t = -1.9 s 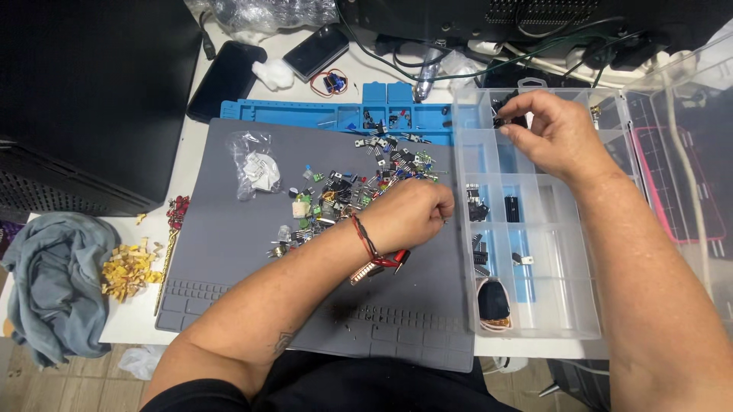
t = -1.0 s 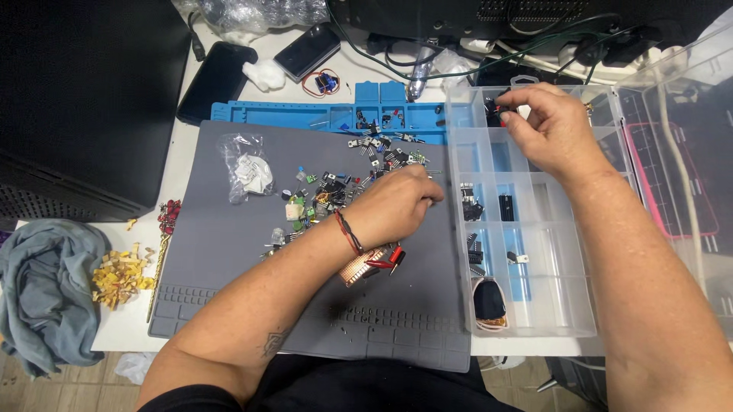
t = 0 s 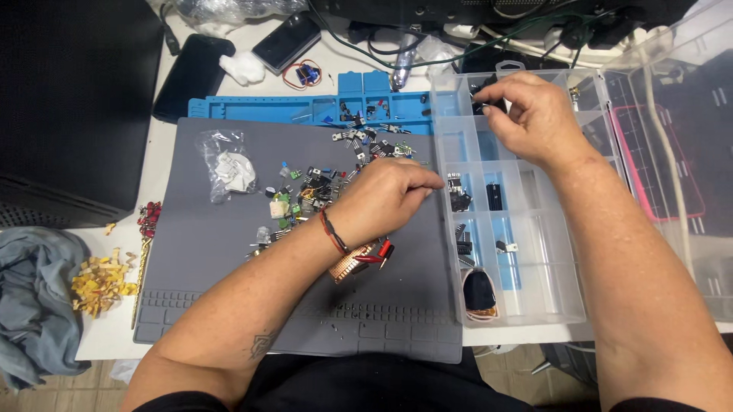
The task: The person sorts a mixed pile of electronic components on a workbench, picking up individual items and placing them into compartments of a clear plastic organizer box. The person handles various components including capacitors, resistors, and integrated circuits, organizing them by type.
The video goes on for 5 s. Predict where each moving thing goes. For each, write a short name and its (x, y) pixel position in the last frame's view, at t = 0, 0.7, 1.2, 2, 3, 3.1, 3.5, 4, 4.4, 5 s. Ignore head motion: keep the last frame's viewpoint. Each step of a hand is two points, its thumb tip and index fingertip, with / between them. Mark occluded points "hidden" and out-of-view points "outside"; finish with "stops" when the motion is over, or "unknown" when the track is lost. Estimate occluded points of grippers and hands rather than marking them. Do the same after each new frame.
small metal-legged component: hidden hidden hidden hidden hidden hidden hidden hidden (435, 253) (455, 266)
left hand: (425, 187)/(442, 186) (442, 213)/(467, 213) (441, 270)/(465, 267) (439, 271)/(460, 268) (437, 268)/(460, 269) (435, 269)/(460, 268) (436, 270)/(459, 269) (435, 268)/(456, 265) (429, 256)/(446, 239) (447, 276)/(464, 250)
right hand: (491, 111)/(477, 100) (530, 114)/(524, 98) (546, 239)/(522, 222) (530, 245)/(522, 257) (506, 240)/(509, 235) (503, 232)/(507, 227) (508, 252)/(527, 258) (505, 245)/(502, 245) (482, 202)/(478, 191) (462, 269)/(455, 262)

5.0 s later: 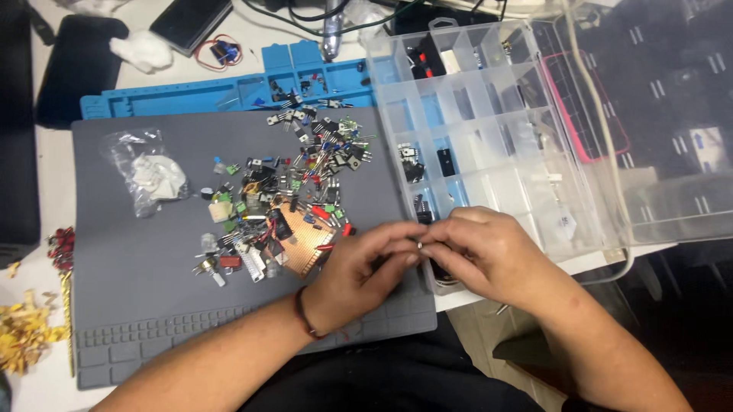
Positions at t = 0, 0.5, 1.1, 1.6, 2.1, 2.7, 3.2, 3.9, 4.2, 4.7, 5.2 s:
small metal-legged component: (419, 245) (471, 209) (456, 176) hidden hidden hidden hidden hidden hidden hidden hidden
black power transistor: hidden hidden hidden hidden hidden hidden (340, 192) (405, 136) (425, 132) (421, 146) (413, 153)
left hand: (413, 257)/(425, 228) (420, 275)/(435, 253) (417, 283)/(437, 266) (418, 285)/(437, 263) (420, 281)/(435, 261) (433, 323)/(436, 317) (431, 316)/(446, 302) (429, 312)/(434, 305) stops
right hand: (426, 246)/(418, 241) (469, 202)/(465, 203) (465, 174)/(434, 154) (431, 110)/(411, 104) (407, 118)/(385, 103) (369, 193)/(349, 187) (346, 202)/(339, 189) (412, 143)/(406, 129) (429, 133)/(429, 124) (427, 145)/(425, 139) (423, 153)/(420, 143)

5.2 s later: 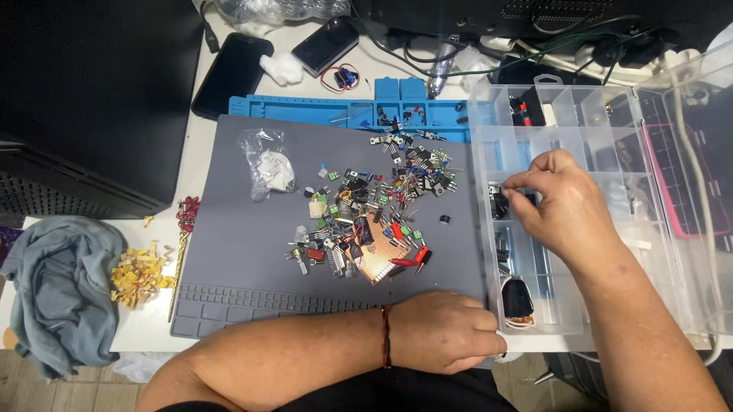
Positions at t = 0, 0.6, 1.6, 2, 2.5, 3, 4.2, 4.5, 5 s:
black three-legged transistor: hidden (432, 187) (486, 168) (504, 185) hidden hidden hidden hidden hidden
black power transistor: hidden hidden hidden (444, 183) (444, 183) (439, 186) (496, 189) hidden hidden
right hand: (510, 193)/(509, 183) (431, 202)/(432, 183) (495, 169)/(491, 163) (514, 181)/(509, 180) (495, 180)/(505, 167) (439, 195)/(447, 185) (503, 184)/(507, 180) (503, 188)/(515, 186) (427, 155)/(411, 148)

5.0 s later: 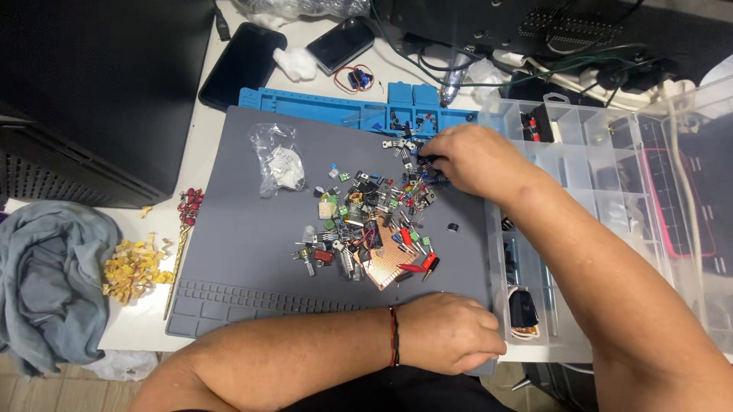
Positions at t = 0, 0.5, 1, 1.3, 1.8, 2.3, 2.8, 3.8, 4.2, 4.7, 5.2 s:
black metal-tab transistor: hidden hidden hidden hidden (427, 164) (468, 160) (581, 245) (547, 254) hidden hidden hidden
right hand: (438, 161)/(422, 153) (442, 175)/(429, 164) (438, 170)/(425, 155) (434, 177)/(422, 155) (441, 171)/(430, 156) (485, 170)/(470, 154) (581, 255)/(578, 237) (544, 261)/(552, 248) (558, 256)/(556, 242) (474, 221)/(472, 210) (435, 208)/(431, 200)

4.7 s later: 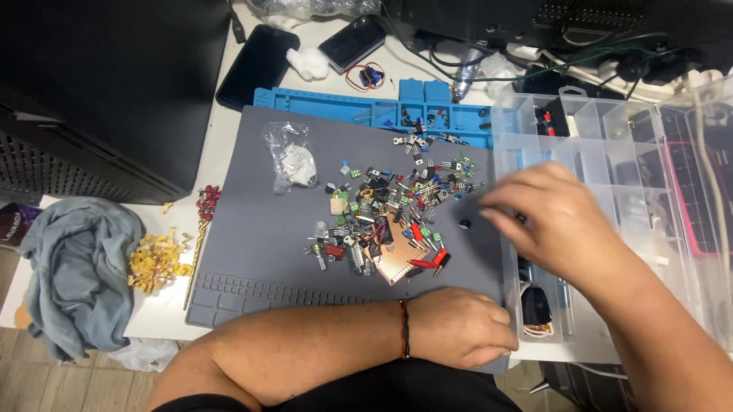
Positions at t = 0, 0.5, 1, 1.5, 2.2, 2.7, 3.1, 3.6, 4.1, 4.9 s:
black metal-tab transistor: hidden (440, 198) (451, 186) (524, 176) (518, 194) hidden hidden hidden hidden hidden
right hand: (484, 216)/(482, 206) (446, 205)/(441, 196) (462, 204)/(459, 192) (530, 177)/(523, 169) (528, 196)/(518, 189) (527, 179)/(519, 170) (439, 172)/(416, 165) (434, 153)/(431, 144) (423, 159)/(408, 150) (420, 167)/(420, 160)

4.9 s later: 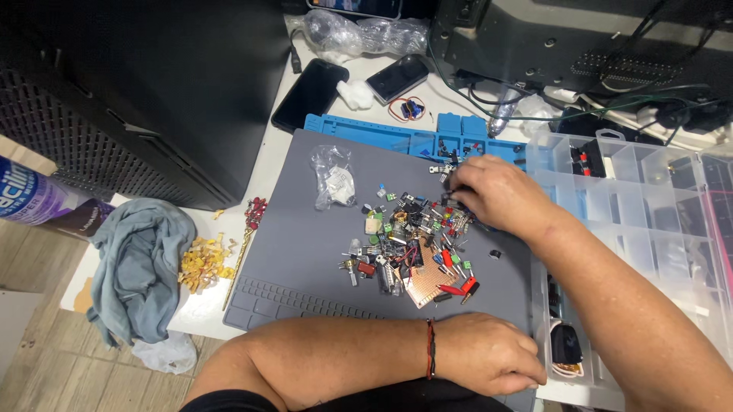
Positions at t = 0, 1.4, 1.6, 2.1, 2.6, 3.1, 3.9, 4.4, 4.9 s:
small dark transistor: (451, 189) (592, 294) (592, 300) hidden hidden hidden hidden hidden hidden
right hand: (455, 197)/(455, 189) (592, 308)/(593, 286) (594, 273)/(593, 265) (491, 212)/(479, 204) (499, 216)/(493, 207) (489, 197)/(470, 190) (500, 167)/(485, 161) (495, 174)/(470, 167) (501, 185)/(477, 168)

